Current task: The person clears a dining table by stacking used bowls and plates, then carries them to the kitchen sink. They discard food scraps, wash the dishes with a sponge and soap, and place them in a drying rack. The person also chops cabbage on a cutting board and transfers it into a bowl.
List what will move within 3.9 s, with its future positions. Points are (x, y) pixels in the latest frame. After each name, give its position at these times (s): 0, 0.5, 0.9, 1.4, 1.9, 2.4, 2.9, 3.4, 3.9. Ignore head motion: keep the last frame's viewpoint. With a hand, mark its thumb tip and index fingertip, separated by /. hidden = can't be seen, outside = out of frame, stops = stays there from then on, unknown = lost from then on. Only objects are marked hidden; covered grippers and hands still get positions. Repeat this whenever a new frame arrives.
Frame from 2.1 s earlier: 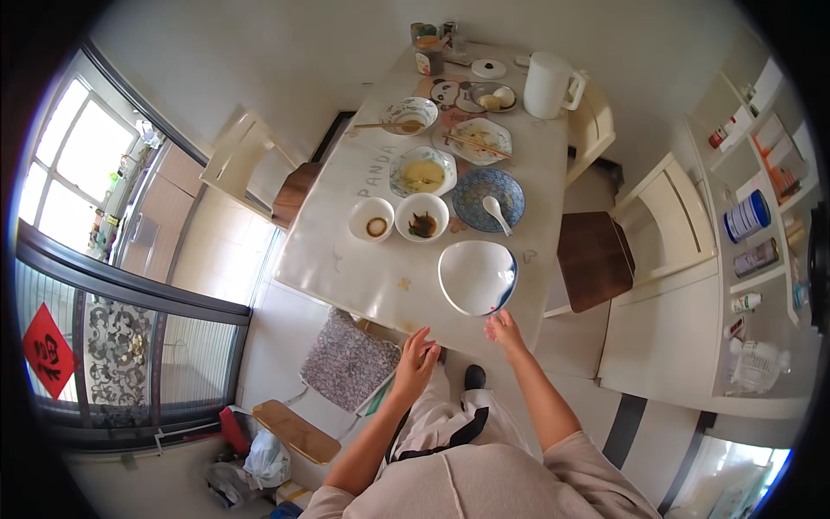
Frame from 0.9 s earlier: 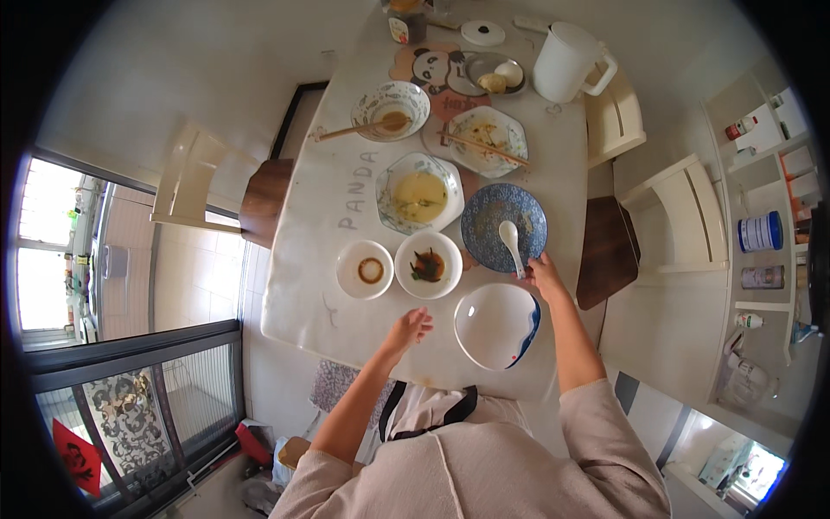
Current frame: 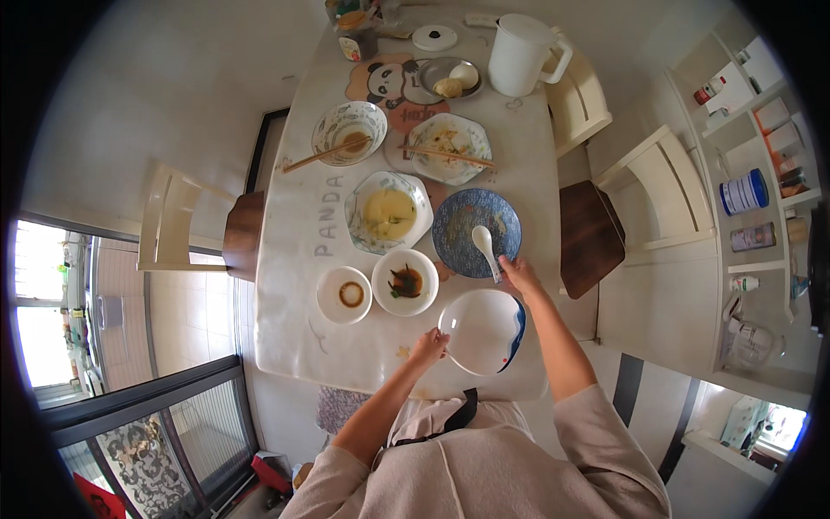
octagonal floral plate with red food scraps: (449, 148) (449, 148) (449, 148) (444, 156) (479, 156) (521, 205) (490, 228) (484, 230) (472, 234)
white ceramic spoon: (485, 248) (485, 248) (485, 248) (485, 248) (485, 248) (479, 249) (442, 264) (432, 264) (440, 263)
pair of wooden chopsticks: (447, 156) (437, 159) (460, 156) (488, 166) (529, 174) (568, 222) (538, 237) (529, 243) (507, 238)
left hand: (448, 333)/(444, 341) (448, 334)/(432, 340) (452, 278)/(447, 254) (447, 278)/(448, 270) (474, 277)/(475, 280) (494, 275)/(491, 279) (451, 299)/(451, 298) (438, 304)/(440, 303) (444, 302)/(445, 302)
right hand: (499, 261)/(504, 263) (460, 174)/(458, 163) (468, 164)/(472, 157) (476, 168)/(482, 174) (514, 178)/(520, 185) (552, 236)/(554, 244) (523, 256)/(529, 263) (515, 254)/(520, 261) (504, 254)/(512, 270)

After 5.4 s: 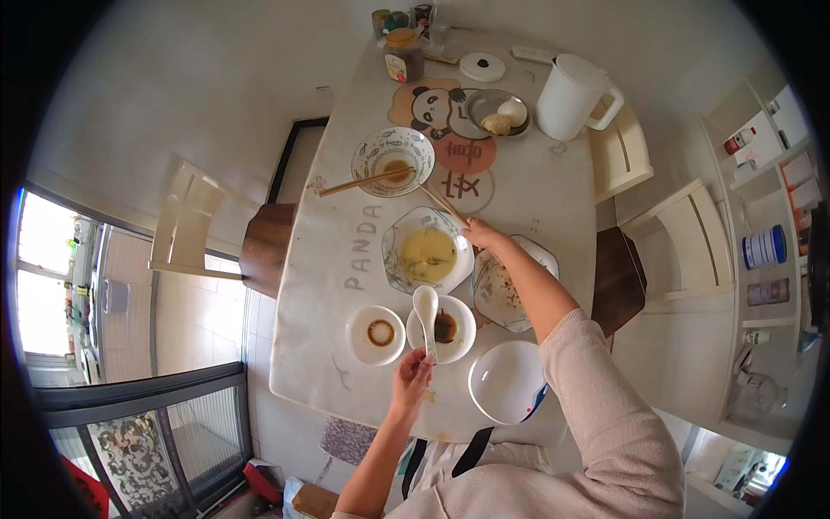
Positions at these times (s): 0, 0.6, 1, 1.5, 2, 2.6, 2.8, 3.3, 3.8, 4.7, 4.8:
octagonal floral soup dish: (427, 253) (432, 240) (458, 215) (444, 162) (398, 137) (401, 127) (400, 129) (434, 145) (530, 271) (540, 263) (553, 250)
white ceramic spoon: (427, 314) (417, 311) (394, 299) (409, 226) (405, 223) (407, 172) (412, 163) (393, 176) (456, 267) (484, 297) (482, 297)
pair of wooden chopsticks: (446, 208) (463, 194) (502, 172) (492, 132) (380, 94) (387, 87) (388, 87) (457, 94) (580, 261) (582, 281) (593, 270)
left hand: (431, 357)/(431, 351) (424, 360)/(425, 355) (407, 346)/(409, 339) (423, 274)/(428, 270) (421, 269)/(425, 263) (415, 213)/(415, 210) (421, 199)/(417, 196) (402, 213)/(400, 211) (443, 314)/(445, 307) (467, 343)/(467, 334) (466, 341)/(467, 334)
right hand: (458, 232)/(464, 226) (470, 223)/(475, 217) (502, 201)/(505, 203) (489, 145)/(489, 150) (417, 109)/(419, 100) (429, 108)/(431, 98) (428, 108)/(431, 100) (475, 128)/(484, 124) (569, 275)/(568, 277) (573, 277)/(574, 280) (581, 271)/(581, 274)

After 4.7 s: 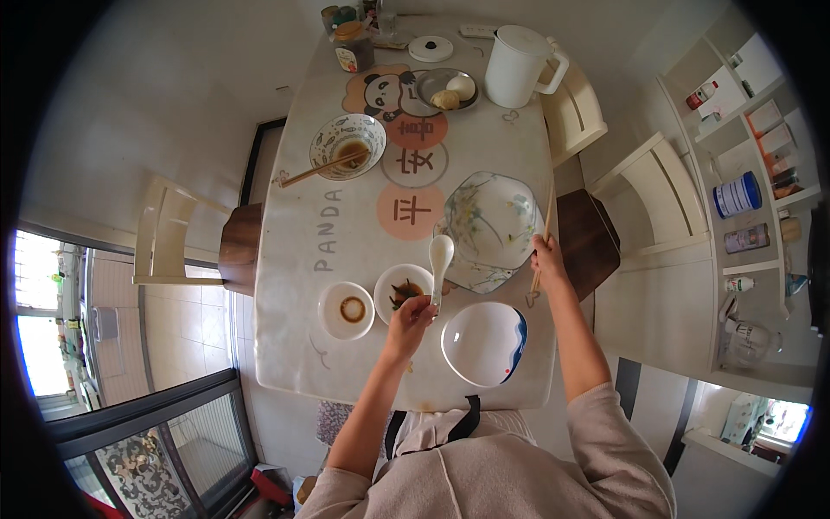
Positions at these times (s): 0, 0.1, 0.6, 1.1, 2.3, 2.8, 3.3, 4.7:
octagonal floral plate with red food scraps: (475, 278) (475, 278) (475, 278) (475, 278) (394, 157) (326, 123) (332, 119) (349, 129)
octagonal floral soup dish: (492, 222) (504, 208) (508, 177) (505, 159) stops
white ceramic spoon: (441, 261) (439, 261) (445, 262) (450, 258) (361, 174) (344, 134) (332, 131) (328, 149)
pair of wooden chopsticks: (543, 239) (553, 226) (547, 201) (538, 208) (442, 121) (367, 84) (372, 81) (375, 90)
left hand: (432, 308)/(432, 300) (431, 306)/(432, 300) (437, 304)/(439, 300) (443, 301)/(442, 295) (333, 210)/(333, 206) (320, 173)/(324, 156) (315, 159)/(319, 148) (329, 173)/(329, 178)
right hand: (533, 235)/(535, 239) (541, 229)/(541, 232) (530, 202)/(532, 205) (524, 210)/(530, 222) (447, 158)/(450, 165) (379, 114)/(389, 121) (384, 109)/(392, 117) (391, 116)/(400, 125)

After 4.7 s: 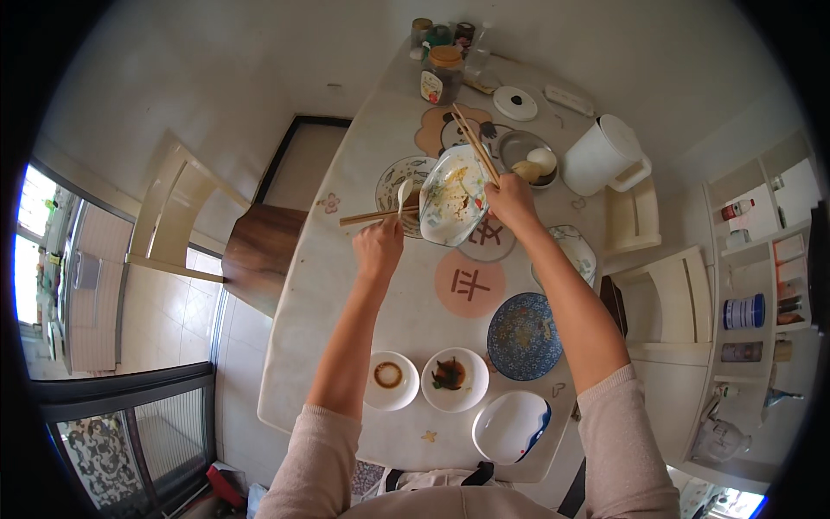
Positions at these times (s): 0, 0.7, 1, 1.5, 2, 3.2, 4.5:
white bowl with blue edge: (511, 427) (511, 427) (511, 427) (511, 427) (511, 427) (511, 427) (540, 396)
octagonal floral plate with red food scraps: (455, 195) (539, 250) (563, 299) (538, 340) (546, 340) hidden hidden
octagonal floral soup dish: (573, 253) (573, 253) (573, 253) (573, 253) (575, 268) (552, 347) (550, 334)
white ceramic spoon: (405, 195) (459, 240) (496, 282) (515, 314) (528, 317) (526, 348) (520, 354)
pair of wooden chopsticks: (477, 145) (579, 278) (598, 312) (563, 343) (591, 284) (568, 341) (586, 367)
left hand: (400, 222)/(398, 228) (429, 270)/(434, 271) (464, 310)/(467, 312) (481, 338)/(482, 339) (496, 340)/(496, 341) (496, 371)/(498, 372) (481, 389)/(484, 390)
right hand: (488, 183)/(491, 194) (565, 278)/(561, 285) (582, 319)/(577, 326) (554, 352)/(548, 360) (580, 291)/(577, 299) (559, 355)/(556, 366) (576, 388)/(573, 390)

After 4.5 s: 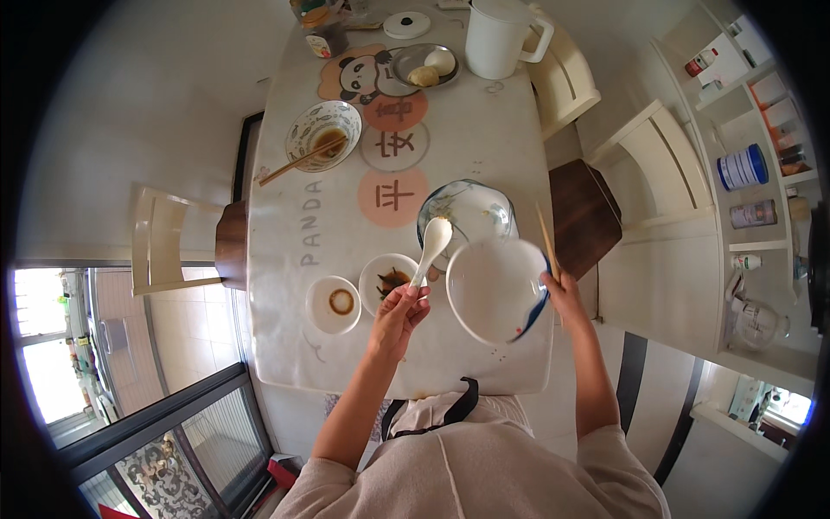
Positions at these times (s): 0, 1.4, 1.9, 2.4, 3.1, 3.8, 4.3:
white bowl with blue edge: (498, 291) (476, 227) stops
white ceramic spoon: (433, 243) (326, 157) stops
pair of wooden chopsticks: (549, 249) (423, 172) (408, 250) (422, 274) (428, 194) (443, 129) (483, 187)
small white bowl with leftover greens: (388, 283) (388, 283) (388, 283) (397, 288) (386, 194) (406, 146) (403, 148)
small white bowl with sauce ring: (333, 305) (333, 305) (333, 305) (332, 304) (322, 300) (378, 235) (441, 222)
left hand: (409, 290)/(413, 290) (323, 176)/(326, 178) (311, 196)/(321, 198) (346, 332)/(360, 340) (327, 320)/(338, 321) (370, 257)/(380, 259) (421, 239)/(425, 250)
right hand: (543, 275)/(543, 279) (419, 196)/(424, 203) (419, 273)/(428, 281) (426, 301)/(431, 300) (421, 207)/(418, 206) (441, 149)/(449, 163) (489, 214)/(486, 229)

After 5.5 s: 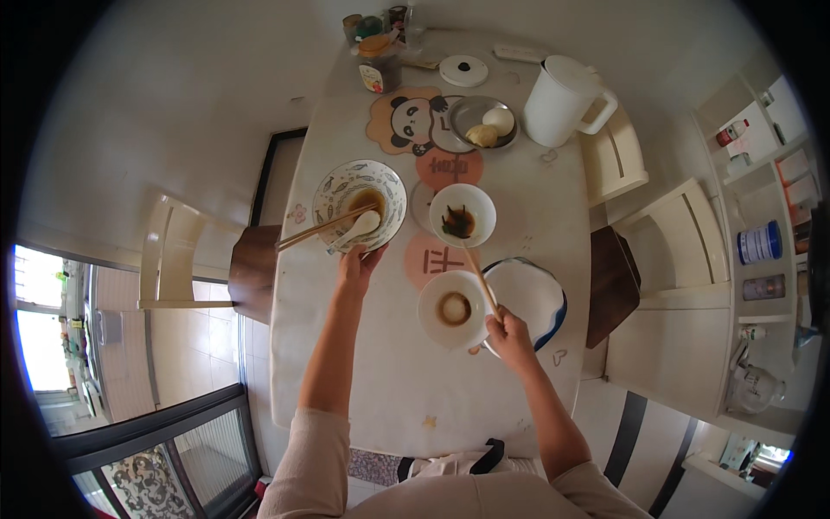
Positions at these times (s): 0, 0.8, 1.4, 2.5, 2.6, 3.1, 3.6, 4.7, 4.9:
white ceramic spoon: (361, 227) (341, 363) hidden (421, 345) (411, 341) (418, 333) (442, 332) (460, 343) (525, 322)
pair of wooden chopsticks: (482, 283) (376, 318) (331, 339) (470, 294) (466, 296) (463, 287) (484, 293) (505, 334) (565, 333)
pair of wooden chopsticks: (326, 227) (304, 357) (308, 366) (463, 348) (462, 350) (461, 353) (476, 352) (491, 360) (555, 351)
fish-patterned bowl: (359, 206) (344, 344) (381, 354) (387, 347) (387, 344) (397, 345) (401, 347) (379, 340) (426, 340)
small white bowl with sauce ring: (455, 309) (436, 404) (436, 404) (436, 404) (436, 404) (436, 404) (436, 404) (436, 404) hidden
left hand: (364, 246)/(365, 232) (353, 377)/(356, 362) (381, 381)/(382, 373) (367, 370)/(369, 355) (365, 367)/(367, 354) (372, 366)/(374, 352) (366, 359)/(362, 342) (351, 361)/(354, 350) (387, 356)/(397, 351)
right hand: (489, 316)/(488, 315) (402, 354)/(407, 335) (363, 356)/(363, 347) (433, 321)/(434, 321) (431, 316)/(428, 317) (428, 318)/(431, 312) (452, 317)/(453, 311) (485, 333)/(484, 330) (558, 322)/(553, 322)

